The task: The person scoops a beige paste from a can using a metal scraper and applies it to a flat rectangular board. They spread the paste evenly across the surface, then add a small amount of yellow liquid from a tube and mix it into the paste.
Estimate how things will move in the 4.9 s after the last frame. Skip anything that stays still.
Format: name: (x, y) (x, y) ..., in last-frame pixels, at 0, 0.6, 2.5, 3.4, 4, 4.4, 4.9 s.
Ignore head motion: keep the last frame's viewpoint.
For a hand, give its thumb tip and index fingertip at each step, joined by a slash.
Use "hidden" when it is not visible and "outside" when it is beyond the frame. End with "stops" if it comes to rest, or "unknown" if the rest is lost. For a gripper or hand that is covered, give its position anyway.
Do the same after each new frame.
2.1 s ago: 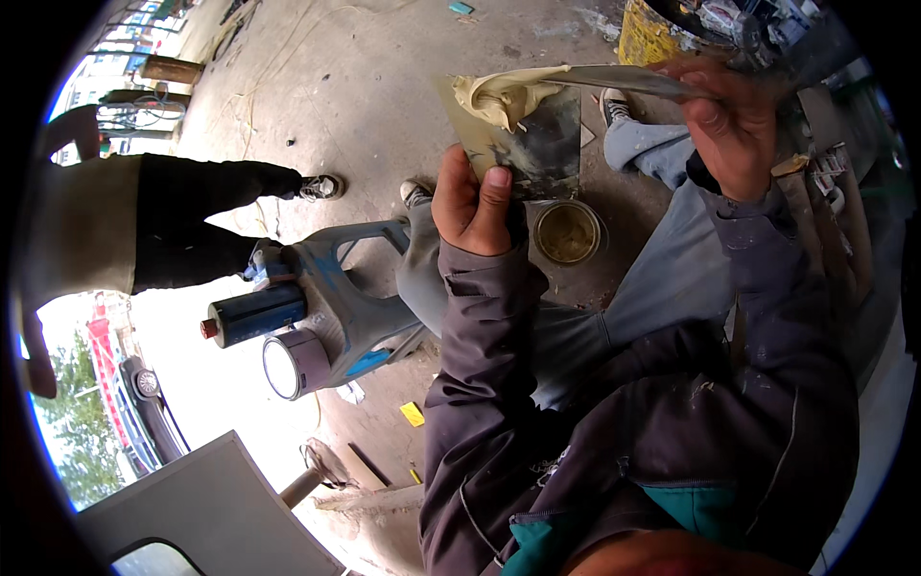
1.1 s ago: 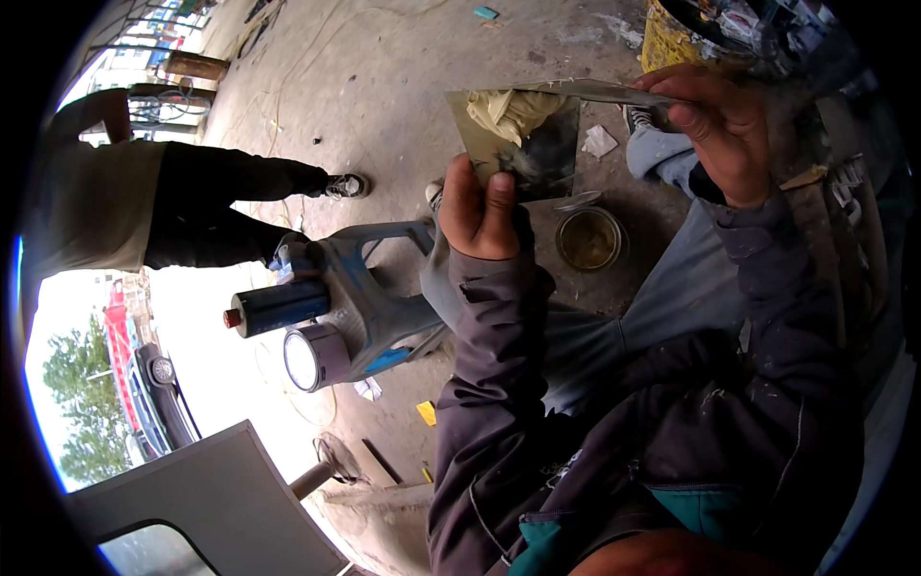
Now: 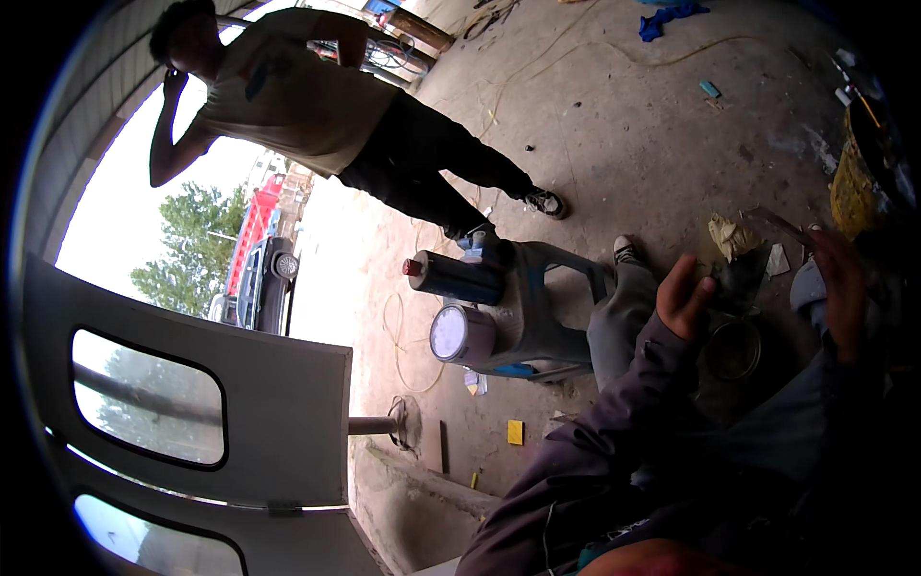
metal scraper used as a mixing board: (734, 259) (733, 268) (713, 241) (708, 241) (701, 239) (700, 241) (708, 241)
metal scraper with dark grip edge: (780, 230) (793, 217) (787, 218) (778, 220) (777, 218) (776, 220) (779, 212)
left hand: (711, 283)/(711, 259) (709, 287)/(708, 261) (704, 253)/(707, 233) (705, 257)/(699, 228) (700, 256)/(698, 228) (700, 256)/(694, 225) (707, 259)/(700, 229)
right hand: (822, 256)/(816, 242) (831, 248)/(827, 226) (800, 244)/(797, 221) (796, 236)/(794, 229) (797, 236)/(792, 227) (796, 236)/(793, 227) (791, 238)/(788, 218)

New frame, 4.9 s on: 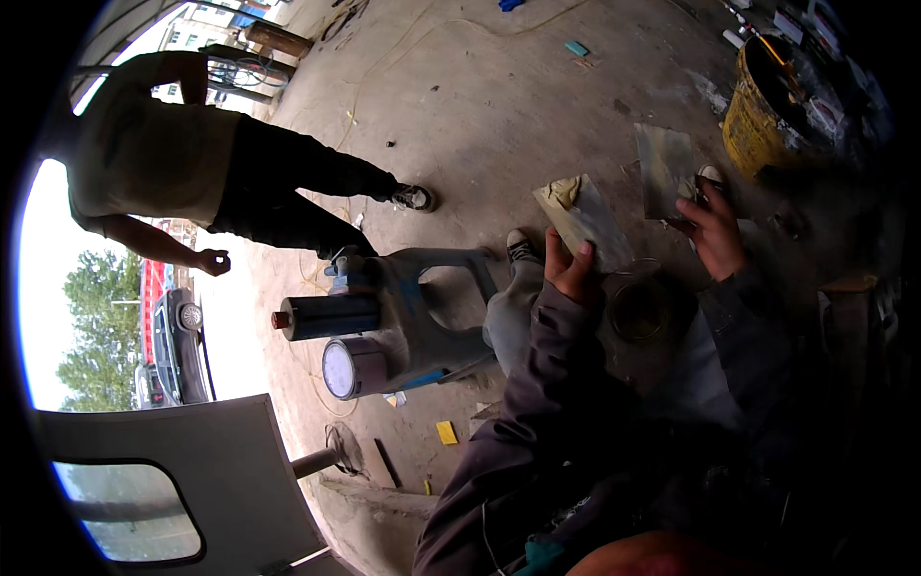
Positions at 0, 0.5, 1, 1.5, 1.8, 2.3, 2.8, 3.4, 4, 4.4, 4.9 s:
metal scraper used as a mixing board: (584, 223) (606, 233) (664, 277) (615, 250) (579, 227) (590, 232) (606, 236) (608, 230) (508, 228) (452, 269) (459, 267)
metal scraper with dark grip edge: (666, 171) (644, 195) (663, 181) (656, 195) (662, 211) (659, 223) (654, 196) (637, 211) (549, 199) (481, 236) (495, 273)
left hand: (585, 245)/(573, 210) (595, 252)/(574, 222) (644, 283)/(650, 249) (599, 267)/(599, 230) (580, 251)/(568, 217) (590, 254)/(588, 215) (604, 255)/(598, 224) (607, 254)/(596, 227) (504, 254)/(474, 238) (457, 277)/(438, 264) (461, 275)/(445, 263)
right hand: (685, 197)/(679, 176) (672, 224)/(665, 191) (682, 212)/(656, 191) (685, 210)/(670, 185) (690, 214)/(669, 194) (677, 217)/(658, 215) (690, 204)/(685, 190) (651, 231)/(639, 221) (676, 214)/(674, 230) (682, 257)/(685, 266) (676, 248)/(676, 249)

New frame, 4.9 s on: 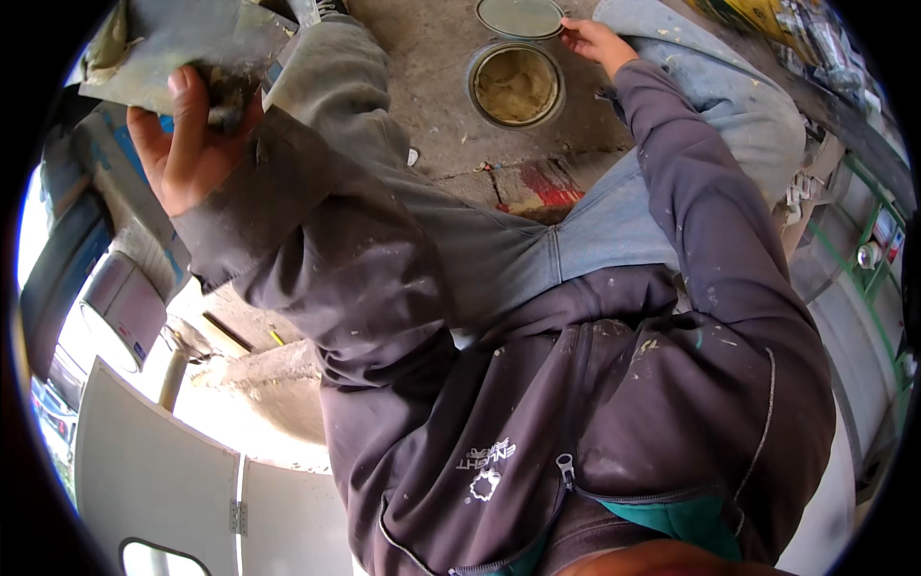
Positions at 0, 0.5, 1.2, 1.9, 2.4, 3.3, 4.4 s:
metal scraper used as a mixing board: (180, 55) (207, 11) (176, 63) (156, 109) (173, 58) outside outside
metal scraper with dark grip edge: (266, 36) hidden hidden (197, 15) (237, 33) outside (633, 10)
round metal can lid: (520, 16) (550, 33) (516, 83) (525, 80) (530, 82) hidden (531, 95)
left hand: (181, 71)/(154, 61) (217, 27)/(184, 27) (198, 70)/(158, 71) (201, 52)/(174, 48) outside outside (515, 49)/outside
right hand: (563, 18)/(560, 19) (582, 53)/(573, 47) (556, 82)/(558, 84) (507, 114)/(494, 53) (493, 79)/(482, 47) (529, 170)/(526, 122) (654, 82)/(629, 57)

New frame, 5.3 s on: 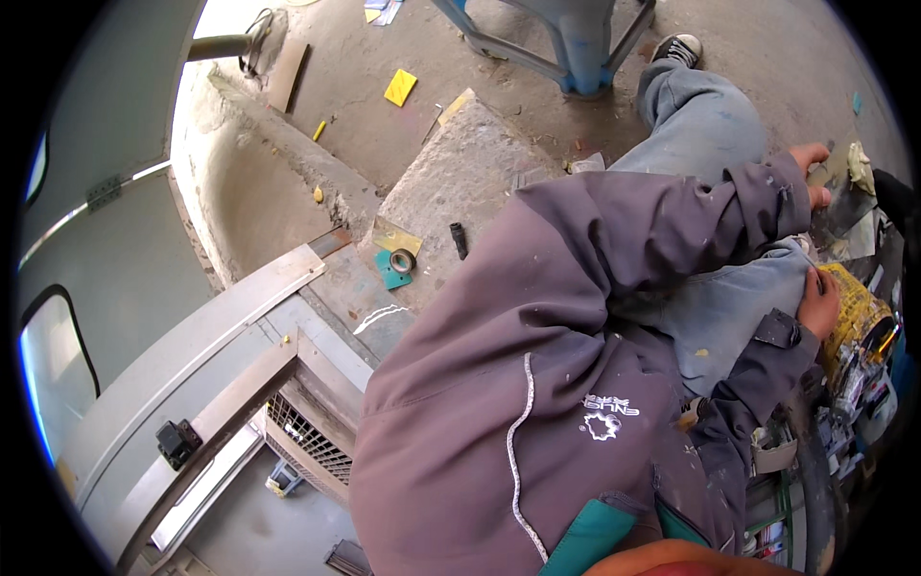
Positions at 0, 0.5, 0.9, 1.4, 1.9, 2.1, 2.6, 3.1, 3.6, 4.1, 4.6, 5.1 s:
metal scraper used as a mixing board: (846, 187) (820, 182) (827, 254) (824, 269) (816, 282) (822, 252) (840, 271) (832, 272) (828, 262) (804, 301) (812, 248) (823, 249)
metal scraper with dark grip edge: (858, 235) (833, 224) (830, 300) (827, 309) (813, 302) (835, 332) (832, 302) (862, 332) (859, 321) (839, 324) (836, 268) (851, 244)
left hand: (822, 200)/(817, 153) (810, 188)/(812, 159) (819, 252)/(828, 228) (818, 272)/(826, 247) (814, 284)/(818, 268) (815, 253)/(818, 232) (824, 263)/(836, 258) (831, 262)/(831, 256) (820, 254)/(826, 243) (809, 284)/(805, 284) (806, 245)/(815, 239) (817, 246)/(820, 241)
right hand: (812, 270)/(817, 273) (822, 291)/(824, 292) (828, 318)/(831, 295) (821, 323)/(831, 302) (820, 318)/(831, 299) (823, 343)/(840, 336) (809, 318)/(835, 315) (851, 350)/(866, 330) (851, 342)/(867, 321) (855, 334)/(864, 312) (828, 290)/(831, 279) (749, 358)/(771, 361)

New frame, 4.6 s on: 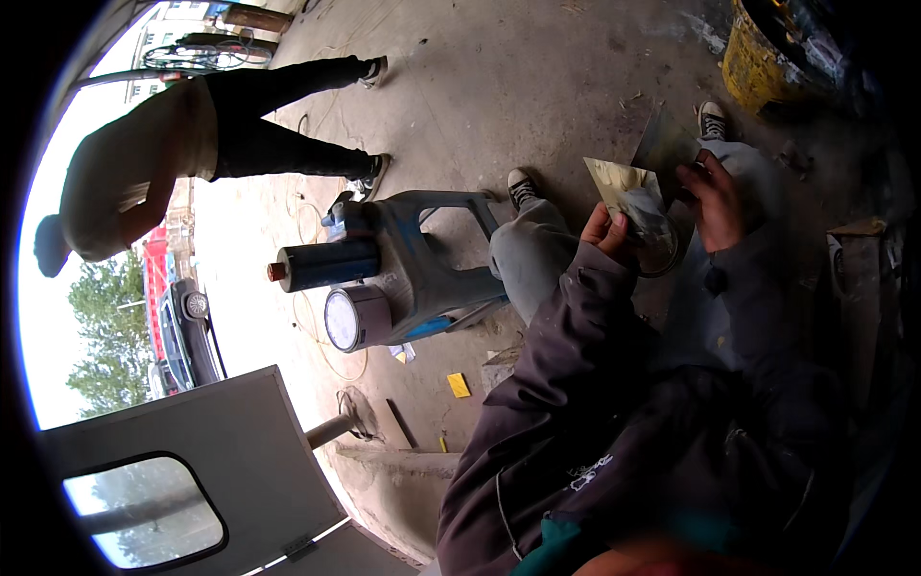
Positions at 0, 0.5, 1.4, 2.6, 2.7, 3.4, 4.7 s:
metal scraper used as a mixing board: (630, 200) (635, 184) (664, 185) (633, 189) (633, 189) (642, 186) (642, 193)
metal scraper with dark grip edge: (666, 151) (635, 134) (684, 149) (593, 189) (593, 189) (603, 188) (605, 183)
white and blue hardener tube: hidden hidden (784, 361) (674, 225) (674, 225) (671, 211) (653, 193)
left hand: (621, 214)/(626, 191) (623, 201)/(630, 184) (644, 205)/(638, 190) (622, 204)/(616, 192) (623, 204)/(616, 192) (635, 202)/(629, 189) (639, 200)/(631, 189)
right hand: (685, 170)/(681, 156) (756, 271)/(770, 238) (776, 366)/(795, 356) (666, 185)/(670, 205) (667, 183)/(670, 204) (666, 176)/(666, 189) (656, 181)/(668, 172)

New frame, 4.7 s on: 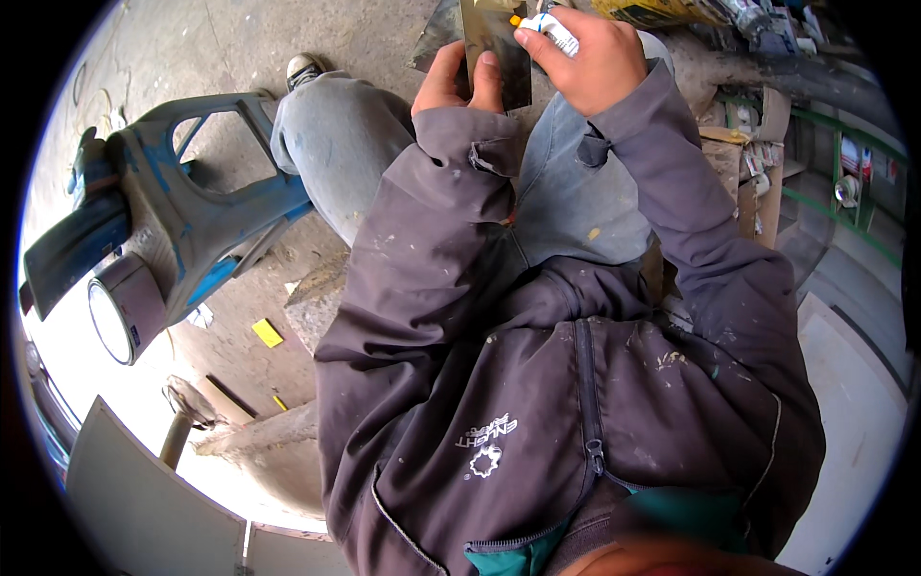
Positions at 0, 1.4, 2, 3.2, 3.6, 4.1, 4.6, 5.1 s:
metal scraper used as a mixing board: (497, 50) (552, 69) (577, 108) outside (457, 6) outside outside outside
metal scraper with dark grip edge: (439, 36) (587, 10) (612, 30) outside outside outside outside outside
white and blue hardener tube: (554, 35) hidden (680, 218) stops
left hand: (495, 57)/(477, 46) (533, 92)/(536, 63) (554, 129)/(547, 104) outside (392, 35)/(415, 22) (413, 11)/outside (427, 19)/outside (391, 17)/(414, 8)
right hand: (530, 32)/(544, 26) (634, 154)/(630, 144) (652, 48)/(627, 32) (578, 20)/outside (622, 3)/outside (514, 30)/outside (545, 12)/outside outside

